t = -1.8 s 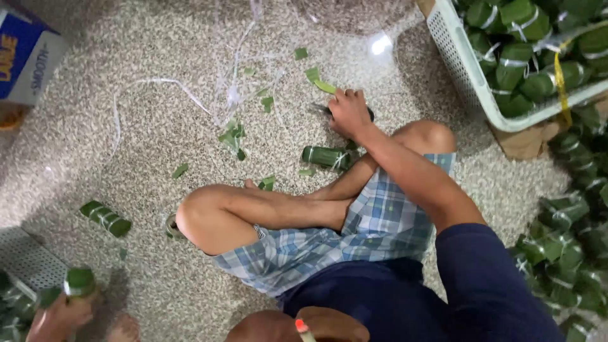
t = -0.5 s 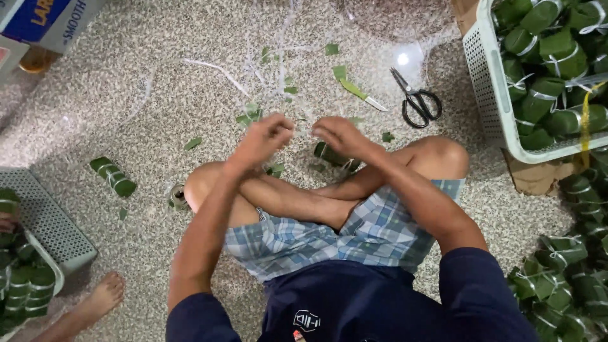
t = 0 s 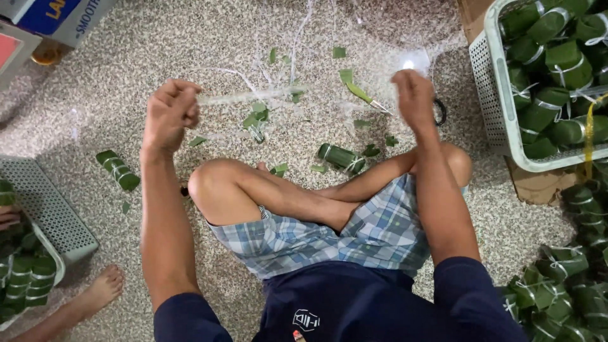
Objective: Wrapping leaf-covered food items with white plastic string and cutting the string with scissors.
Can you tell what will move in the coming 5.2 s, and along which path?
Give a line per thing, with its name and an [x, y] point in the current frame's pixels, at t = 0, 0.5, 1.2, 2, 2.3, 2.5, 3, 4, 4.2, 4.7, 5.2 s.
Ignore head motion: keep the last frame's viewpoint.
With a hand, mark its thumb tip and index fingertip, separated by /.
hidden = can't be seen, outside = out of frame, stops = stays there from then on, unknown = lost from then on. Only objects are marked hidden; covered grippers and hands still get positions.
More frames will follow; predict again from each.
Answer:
white plastic string: [280, 92] [276, 57] [313, 114] [329, 119] [310, 116] [314, 119] [327, 121] [318, 133] [323, 126] stops
left hand: [190, 88]/[196, 88] [73, 53]/[79, 57] [305, 124]/[312, 121] [328, 121]/[329, 120] [278, 99]/[281, 97] [286, 104]/[286, 101] [324, 118]/[320, 110] [310, 113]/[314, 113] [323, 125]/[323, 124] [320, 121]/[324, 124] [325, 124]/[319, 113]
right hand: [397, 76]/[394, 83] [485, 57]/[477, 64] [336, 117]/[337, 89] [338, 125]/[333, 130] [342, 127]/[338, 135] [344, 133]/[341, 132] [328, 128]/[327, 133] [328, 140]/[328, 136] [330, 133]/[330, 132] [331, 130]/[334, 126] [330, 136]/[332, 131]

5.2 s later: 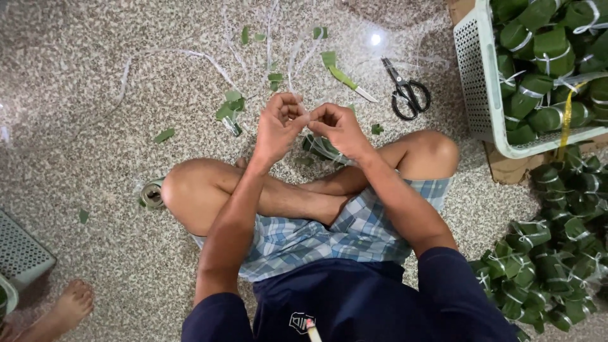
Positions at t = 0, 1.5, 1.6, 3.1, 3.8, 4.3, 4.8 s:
leaf-wrapped food roll: [325, 149] [325, 149] [325, 149] [325, 149] [328, 139] [322, 130] [324, 127]
white plastic string: [307, 116] [303, 119] [298, 118] [333, 120] [394, 122] [377, 121] [404, 108]
left hand: [304, 112]/[298, 100] [298, 111]/[297, 104] [284, 101]/[284, 95] [323, 118]/[319, 116] [313, 149]/[320, 133] [307, 133]/[316, 126] [316, 145]/[315, 128]
right hand: [310, 125]/[311, 119] [309, 124]/[311, 121] [308, 129]/[311, 125] [328, 123]/[328, 100] [403, 84]/[393, 86] [338, 118]/[326, 110] [352, 119]/[334, 103]

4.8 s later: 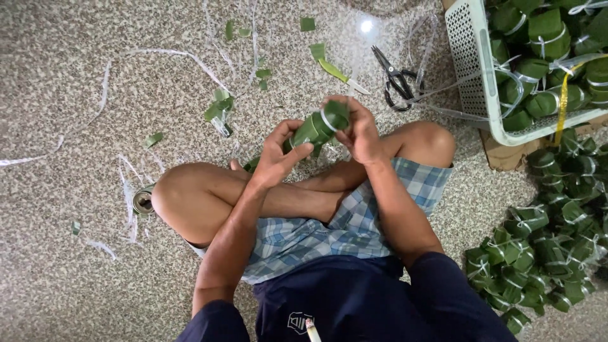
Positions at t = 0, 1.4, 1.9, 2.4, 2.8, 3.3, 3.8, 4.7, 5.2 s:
leaf-wrapped food roll: [318, 127] [305, 117] [300, 124] [309, 114] [298, 121] [295, 114] [304, 113] stops
white plastic string: [399, 103] [330, 154] [297, 128] [302, 117] [287, 118] [283, 108] [304, 115] [298, 113] [304, 112]
left hand: [311, 145]/[309, 127] [302, 132]/[294, 113] [294, 136]/[292, 126] [307, 131]/[297, 105] [273, 94]/[284, 99] [273, 100]/[284, 102] [301, 108]/[305, 107] [298, 106]/[300, 113] [301, 113]/[302, 115]
right hand: [347, 116]/[328, 100] [329, 160]/[331, 162] [303, 128]/[315, 134] [308, 120]/[310, 129] [293, 135]/[301, 116] [290, 134]/[307, 130] [304, 112]/[322, 127] [304, 123]/[314, 129] [308, 114]/[315, 119]

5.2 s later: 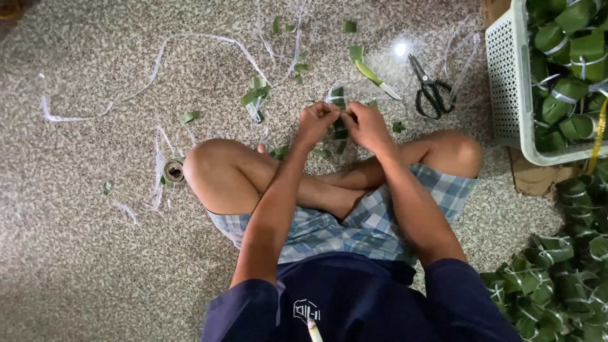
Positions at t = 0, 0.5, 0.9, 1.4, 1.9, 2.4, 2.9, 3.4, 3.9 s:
left hand: [336, 113]/[336, 115] [338, 113]/[339, 110] [329, 118]/[330, 115] [331, 117]/[328, 118] [344, 120]/[336, 116] [340, 124]/[343, 122] [337, 118]/[336, 119] [339, 127]/[342, 121] [339, 125]/[339, 127]
right hand: [344, 115]/[350, 120] [341, 107]/[332, 104] [338, 114]/[340, 115] [345, 120]/[353, 124] [354, 117]/[356, 130] [351, 107]/[350, 113] [340, 123]/[343, 122] [343, 121]/[347, 127] [351, 124]/[353, 123]

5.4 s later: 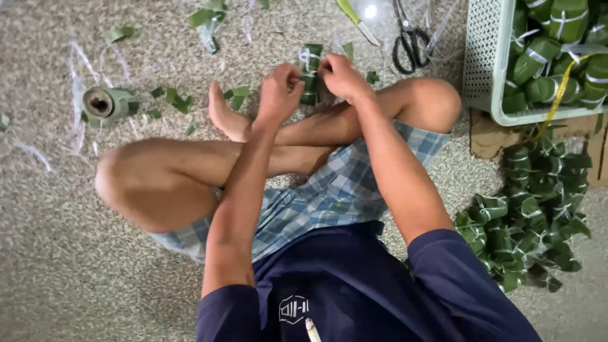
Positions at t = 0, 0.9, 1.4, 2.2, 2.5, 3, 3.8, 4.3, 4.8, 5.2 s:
left hand: [299, 84]/[297, 77] [304, 76]/[303, 71] [304, 77]/[302, 78] [306, 73]/[304, 68] [304, 73]/[304, 75] [304, 74]/[307, 76] [307, 74]/[305, 72] [300, 78]/[302, 81] [299, 82]/[296, 83] [303, 83]/[298, 80]
right hand: [324, 72]/[320, 73] [317, 76]/[317, 76] [312, 73]/[316, 75] [311, 71]/[316, 79] [312, 73]/[314, 72] [312, 70]/[316, 71] [315, 69]/[312, 73] [318, 68]/[317, 75] [313, 71]/[319, 74] [312, 72]/[318, 75]

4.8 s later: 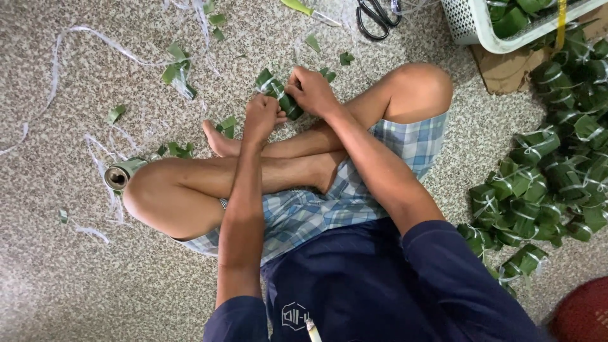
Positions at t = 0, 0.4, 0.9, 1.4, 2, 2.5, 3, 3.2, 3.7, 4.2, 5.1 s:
black-handled scissors: [374, 14] [374, 14] [374, 14] [374, 14] [374, 14] [374, 14] [372, 5] [383, 5] [334, 102] [342, 89] hidden
white plastic string: [281, 95] [281, 93] [284, 94] [279, 96] [278, 101] [279, 91] [270, 88] [269, 85] [272, 85] [255, 70] [230, 52]
left hand: [273, 101]/[274, 101] [278, 101]/[274, 98] [275, 109]/[276, 110] [276, 104]/[274, 103] [266, 106]/[270, 112] [281, 101]/[280, 100] [273, 94]/[275, 94] [271, 92]/[273, 90] [269, 77]/[274, 80] [268, 83]/[271, 85] [206, 104]/[206, 99]
right hand: [285, 87]/[292, 88] [285, 88]/[292, 89] [291, 80]/[296, 82] [283, 91]/[291, 91] [281, 89]/[290, 88] [287, 86]/[287, 85] [383, 22]/[394, 2] [394, 23]/[400, 16] [344, 121]/[349, 82] [357, 102]/[359, 78] [433, 144]/[436, 140]

